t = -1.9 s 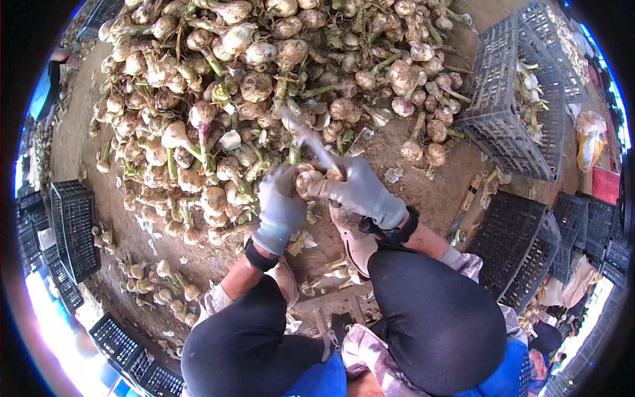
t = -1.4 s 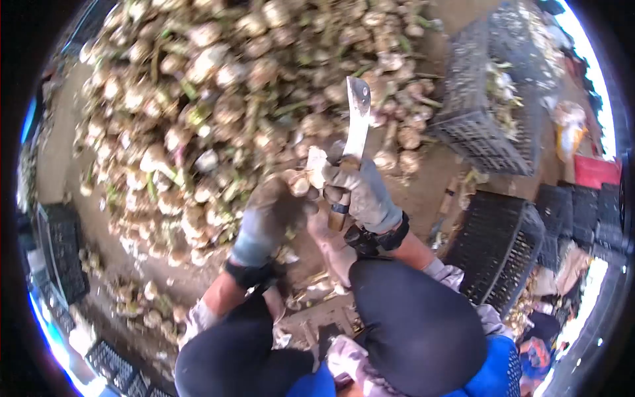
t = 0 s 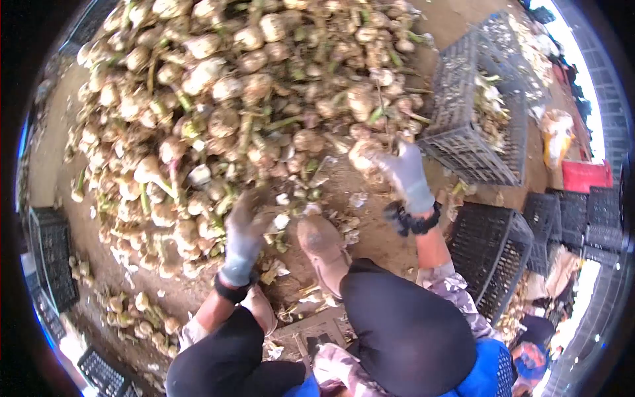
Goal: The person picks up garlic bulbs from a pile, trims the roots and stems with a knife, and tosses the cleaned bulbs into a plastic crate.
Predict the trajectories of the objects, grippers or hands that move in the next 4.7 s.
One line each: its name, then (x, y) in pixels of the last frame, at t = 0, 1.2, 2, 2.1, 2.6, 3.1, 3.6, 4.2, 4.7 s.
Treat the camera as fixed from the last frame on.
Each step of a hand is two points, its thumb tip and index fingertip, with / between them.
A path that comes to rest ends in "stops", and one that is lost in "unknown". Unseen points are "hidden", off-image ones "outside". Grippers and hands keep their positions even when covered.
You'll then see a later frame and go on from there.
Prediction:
curved knife: (390, 137) (325, 166) (277, 205) (269, 208) (247, 228) (345, 188) (304, 144) (254, 220) (339, 163)
garlic bulb: (365, 155) (287, 251) (262, 216) (261, 219) (230, 221) (124, 261) hidden hidden hidden
garlic bulb: (373, 175) (373, 175) (373, 175) (373, 175) (373, 175) (373, 175) (295, 191) (272, 204) (276, 216)
left hand: (269, 214)/(264, 188) (279, 240)/(273, 210) (269, 212)/(266, 209) (266, 217)/(263, 211) (242, 228)/(241, 223) (140, 254)/(136, 246) (287, 209)/(274, 168) (271, 222)/(271, 201) (276, 224)/(266, 201)
right hand: (368, 150)/(373, 142) (342, 187)/(340, 172) (300, 206)/(302, 195) (300, 208)/(301, 194) (274, 222)/(273, 206) (355, 195)/(360, 183) (295, 187)/(304, 184) (294, 216)/(290, 201) (334, 193)/(337, 186)

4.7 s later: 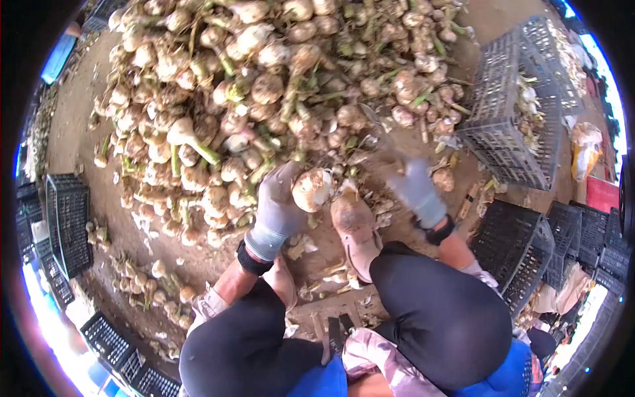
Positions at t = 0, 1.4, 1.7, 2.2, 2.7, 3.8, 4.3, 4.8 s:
curved knife: (384, 141) (430, 141) (318, 168) (295, 202) (341, 178) (384, 131) (304, 180) (408, 68)
garlic bulb: (443, 180) (403, 166) (288, 173) (306, 186) (309, 185) (341, 189) (305, 190) hidden
left hand: (315, 196)/(308, 171) (286, 180)/(280, 146) (305, 182)/(301, 160) (311, 212)/(312, 183) (319, 190)/(313, 167) (310, 169)/(300, 140) (322, 185)/(316, 185) (122, 231)/(103, 233)
right hand: (376, 171)/(379, 164) (413, 164)/(410, 162) (333, 189)/(340, 163) (336, 194)/(335, 180) (371, 185)/(369, 173) (359, 164)/(351, 166) (336, 182)/(337, 170) (415, 96)/(430, 81)

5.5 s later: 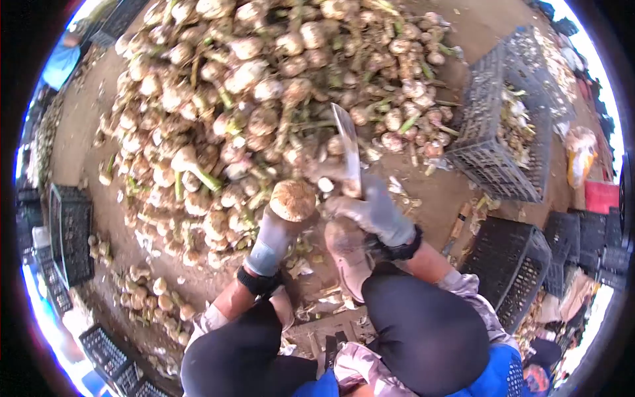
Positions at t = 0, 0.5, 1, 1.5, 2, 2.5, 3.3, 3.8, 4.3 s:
curved knife: (349, 149) (280, 228) (318, 187) (355, 167) (314, 192) (373, 129) (288, 218) (373, 178) (313, 210)
large garlic bulb: (293, 199) (292, 208) (298, 228) (330, 206) (302, 207) hidden hidden hidden hidden
garlic bulb: (392, 141) (392, 141) (392, 141) (392, 141) (392, 141) (360, 163) (305, 201) (302, 211) (305, 211)
left hand: (306, 214)/(309, 196) (297, 226)/(303, 205) (309, 235)/(306, 212) (310, 189)/(296, 161) (313, 209)/(308, 197) (131, 240)/(120, 229) (310, 215)/(307, 195) (312, 217)/(308, 201) (310, 213)/(308, 202)
right hand: (330, 210)/(321, 171) (321, 227)/(319, 207) (351, 196)/(354, 187) (342, 195)/(333, 194) (337, 200)/(336, 191) (381, 148)/(393, 134) (330, 220)/(324, 195) (375, 192)/(377, 184) (343, 210)/(345, 203)

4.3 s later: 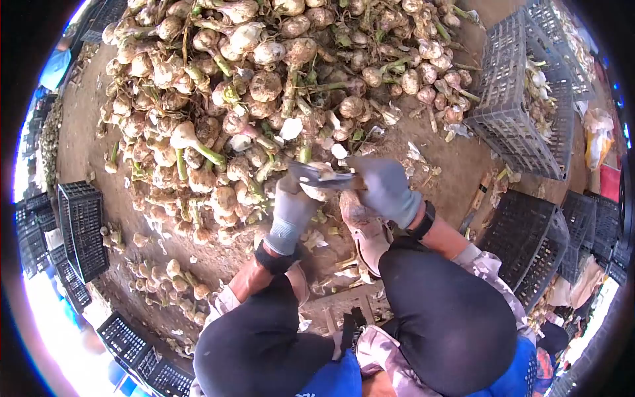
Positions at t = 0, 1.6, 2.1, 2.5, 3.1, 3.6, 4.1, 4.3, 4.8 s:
curved knife: (325, 180) (426, 99) (398, 113) (367, 137) (298, 193) (417, 109) (348, 132) (338, 159) (368, 124)
garlic bulb: (317, 181) (135, 233) hidden hidden hidden hidden hidden hidden hidden
garlic bulb with green stem: (411, 81) (411, 81) (408, 139) (297, 159) (311, 174) (314, 176) (330, 177) (312, 183) hidden
left hand: (322, 184)/(319, 172) (139, 210)/(128, 210) (276, 168)/(274, 151) (319, 183)/(320, 169) (317, 186)/(316, 168) (319, 187)/(314, 164) (318, 164)/(326, 156) (324, 176)/(321, 172) (128, 238)/(121, 236)
right hand: (358, 179)/(361, 171) (424, 114)/(430, 105) (401, 145)/(411, 124) (332, 200)/(315, 167) (345, 187)/(340, 172) (408, 146)/(410, 143) (346, 174)/(342, 173) (357, 174)/(353, 155) (387, 140)/(395, 129)

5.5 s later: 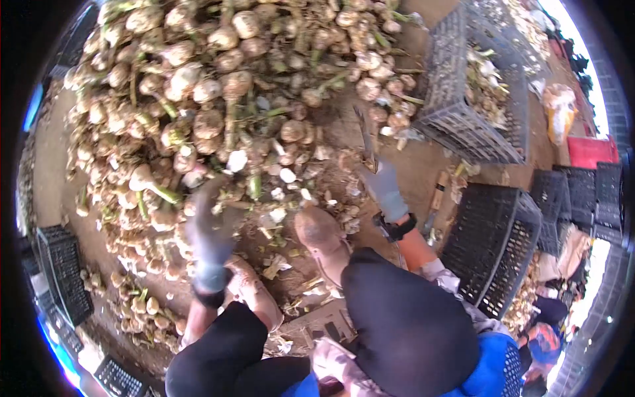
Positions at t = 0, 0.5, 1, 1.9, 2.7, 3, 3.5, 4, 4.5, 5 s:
curved knife: (366, 141) (246, 210) (313, 156) (266, 195) hidden hidden (253, 193) (242, 227) (269, 176) (273, 175)
garlic bulb: (350, 160) (257, 194) (262, 224) (262, 209) hidden hidden hidden hidden hidden hidden
garlic bulb: (368, 88) (368, 88) (368, 88) (368, 88) (360, 91) (287, 134) (226, 199) (255, 210) (279, 216) (238, 209)
left hand: (232, 208)/(222, 179) (260, 205)/(255, 184) (261, 216)/(260, 204) (270, 204)/(269, 201) (155, 225)/(151, 221) (185, 219)/(187, 207) (236, 202)/(237, 191) (263, 221)/(262, 204) (268, 212)/(266, 203) (259, 208)/(253, 190)
right hand: (355, 166)/(360, 164) (283, 209)/(273, 182) (331, 177)/(330, 166) (293, 201)/(292, 181) (378, 99)/(381, 95) (297, 143)/(296, 130) (276, 199)/(270, 182) (281, 209)/(273, 199) (278, 215)/(276, 202) (278, 214)/(280, 203)

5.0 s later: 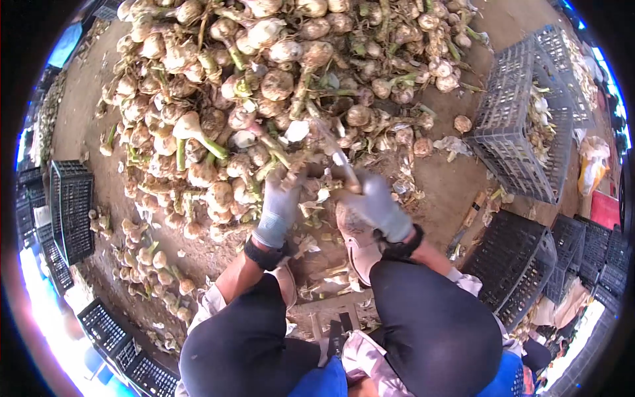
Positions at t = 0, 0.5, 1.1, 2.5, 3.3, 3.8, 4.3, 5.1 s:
curved knife: (335, 154) (400, 165) hidden (295, 195) (377, 139) (334, 173) (450, 135) (341, 171)
garlic bulb: (462, 123) (462, 123) (458, 130) (310, 180) (349, 171) (310, 192) (133, 218) hidden
left hand: (313, 185)/(310, 164) (271, 176)/(269, 157) (232, 169)/(236, 156) (310, 195)/(315, 180) (297, 168)/(294, 145) (321, 184)/(314, 179) (152, 205)/(139, 199) (315, 179)/(319, 165)
right hand: (333, 195)/(335, 184) (391, 176)/(392, 169) (465, 120)/(469, 117) (336, 192)/(337, 181) (349, 169)/(342, 171) (354, 183)/(349, 163) (431, 147)/(439, 149) (344, 187)/(339, 157)

